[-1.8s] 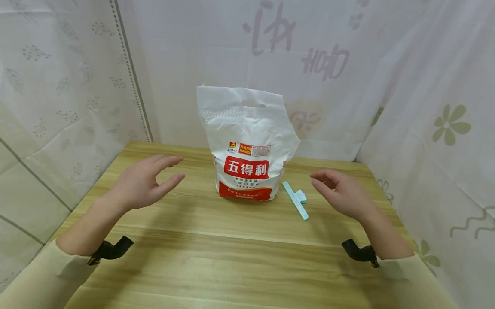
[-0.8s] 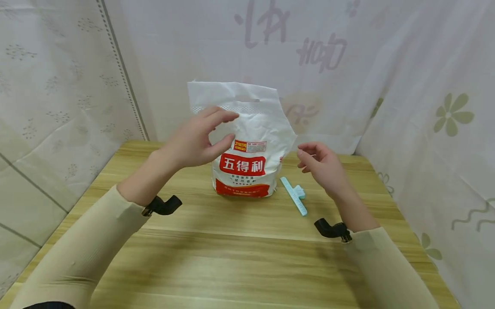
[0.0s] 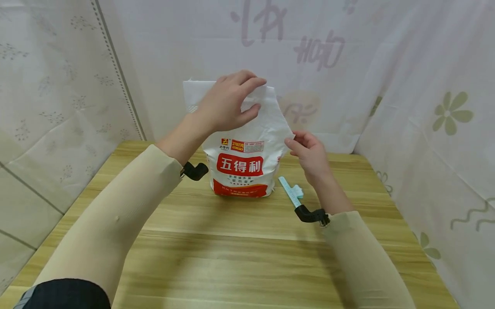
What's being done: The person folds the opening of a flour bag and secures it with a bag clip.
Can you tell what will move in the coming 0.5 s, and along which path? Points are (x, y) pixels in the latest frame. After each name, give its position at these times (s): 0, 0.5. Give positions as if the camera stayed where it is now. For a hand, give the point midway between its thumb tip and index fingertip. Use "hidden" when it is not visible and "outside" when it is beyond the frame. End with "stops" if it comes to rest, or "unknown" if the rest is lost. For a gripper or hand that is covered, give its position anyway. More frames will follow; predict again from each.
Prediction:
right hand: (296, 137) (285, 137)

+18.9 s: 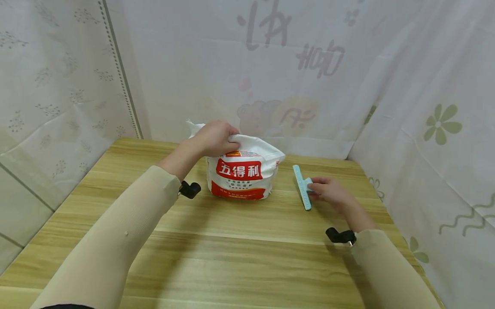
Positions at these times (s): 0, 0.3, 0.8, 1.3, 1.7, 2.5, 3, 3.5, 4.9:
light blue bag clip: (302, 187) (310, 178) (316, 169) (316, 165) (317, 164) (315, 162) (314, 159) (311, 154) (263, 128)
right hand: (319, 183) (323, 177) (329, 171) (332, 167) (332, 166) (331, 163) (330, 160) (329, 152) (278, 124)

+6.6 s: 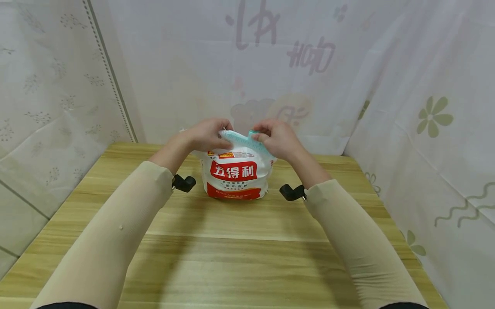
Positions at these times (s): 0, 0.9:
left hand: (240, 142) (234, 126)

